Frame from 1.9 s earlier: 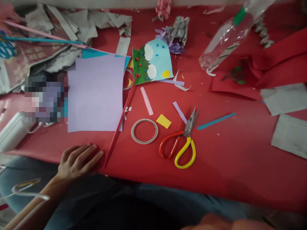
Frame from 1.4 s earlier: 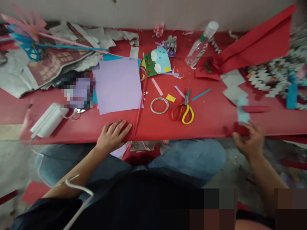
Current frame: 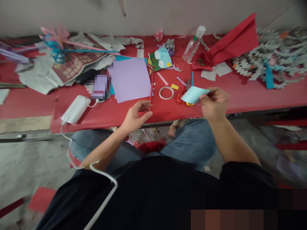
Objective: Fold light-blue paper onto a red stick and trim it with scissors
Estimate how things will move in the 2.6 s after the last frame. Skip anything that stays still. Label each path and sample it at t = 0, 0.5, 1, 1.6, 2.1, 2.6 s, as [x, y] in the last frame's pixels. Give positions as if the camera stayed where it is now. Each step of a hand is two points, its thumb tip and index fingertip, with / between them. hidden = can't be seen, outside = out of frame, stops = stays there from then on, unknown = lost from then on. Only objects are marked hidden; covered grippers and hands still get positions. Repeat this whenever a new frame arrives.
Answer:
light-blue paper strip: [195, 95] [154, 95] [153, 96] [151, 113] [150, 114] [150, 116]
left hand: [151, 112]/[150, 102] [140, 91]/[137, 93] [143, 95]/[140, 97] [152, 112]/[151, 110] [148, 105]/[147, 105] [145, 108]/[148, 107]
right hand: [199, 95]/[203, 92] [165, 92]/[169, 93] [162, 97]/[166, 95] [154, 110]/[154, 106] [154, 106]/[153, 104] [158, 104]/[152, 105]

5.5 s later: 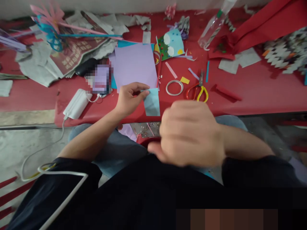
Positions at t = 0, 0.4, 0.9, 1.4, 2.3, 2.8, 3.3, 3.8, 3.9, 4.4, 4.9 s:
light-blue paper strip: [152, 102] [156, 111] [160, 117] [158, 119] [149, 123] [146, 125] [146, 124] [144, 115] [145, 116] [151, 125] [150, 129]
left hand: [149, 90]/[148, 87] [154, 100]/[156, 96] [155, 108]/[155, 109] [152, 110]/[151, 112] [152, 113]/[153, 113] [152, 113]/[151, 114] [152, 111]/[149, 114] [145, 102]/[142, 107] [145, 102]/[143, 107] [156, 112]/[153, 114] [157, 115]/[154, 116]

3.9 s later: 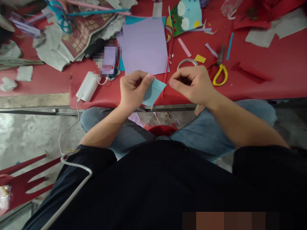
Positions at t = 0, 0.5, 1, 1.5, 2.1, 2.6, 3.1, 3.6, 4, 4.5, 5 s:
light-blue paper strip: [153, 93] [160, 105] [158, 109] [159, 108] [155, 103] [154, 105] [157, 103] [153, 101] [155, 100] [156, 101] [157, 101]
left hand: [154, 74]/[151, 84] [165, 89]/[162, 93] [166, 94]/[163, 95] [166, 94]/[162, 97] [164, 97]/[154, 98] [163, 99]/[153, 101] [165, 97]/[158, 98] [163, 95]/[156, 94] [156, 94]/[159, 77] [158, 94]/[162, 87] [160, 81]/[151, 96]
right hand: [166, 86]/[170, 88] [164, 95]/[170, 93] [167, 98]/[169, 96] [167, 100]/[170, 97] [163, 95]/[168, 95] [164, 100]/[168, 98] [162, 94]/[168, 96] [171, 74]/[178, 83] [165, 91]/[168, 78] [163, 96]/[161, 89] [164, 86]/[166, 92]

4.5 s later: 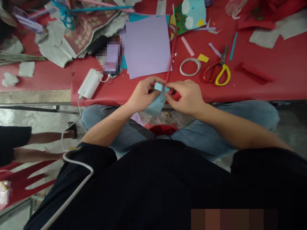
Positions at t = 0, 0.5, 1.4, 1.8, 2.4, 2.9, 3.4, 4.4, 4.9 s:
light-blue paper strip: [158, 100] [160, 99] [153, 93] [161, 98] [165, 101] [165, 103] [166, 103] [159, 95] [154, 91]
red stick: [171, 59] [171, 59] [173, 59] [201, 36] [215, 18] [211, 16] [221, 13] [121, 89] [121, 89]
left hand: [160, 93]/[164, 85] [163, 79]/[153, 94] [151, 81]/[145, 90] [161, 87]/[155, 94] [163, 85]/[158, 94] [165, 86]/[160, 94] [165, 85]/[161, 93] [156, 84]/[157, 83] [157, 83]/[155, 82]
right hand: [166, 94]/[164, 87] [167, 84]/[169, 91] [162, 76]/[170, 76] [179, 66]/[179, 73] [168, 83]/[169, 85] [166, 84]/[167, 87] [164, 81]/[166, 85] [180, 62]/[182, 62] [212, 72]/[228, 61]

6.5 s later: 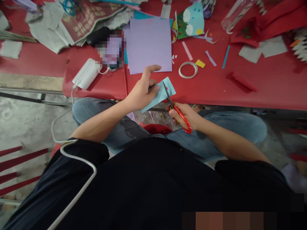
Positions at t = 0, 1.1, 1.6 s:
light-blue paper strip: [159, 95] [153, 94] [150, 91]
red and yellow scissors: [174, 107] hidden [193, 91]
left hand: [155, 88]/[154, 73] [155, 86]/[158, 66] [153, 80]/[154, 67]

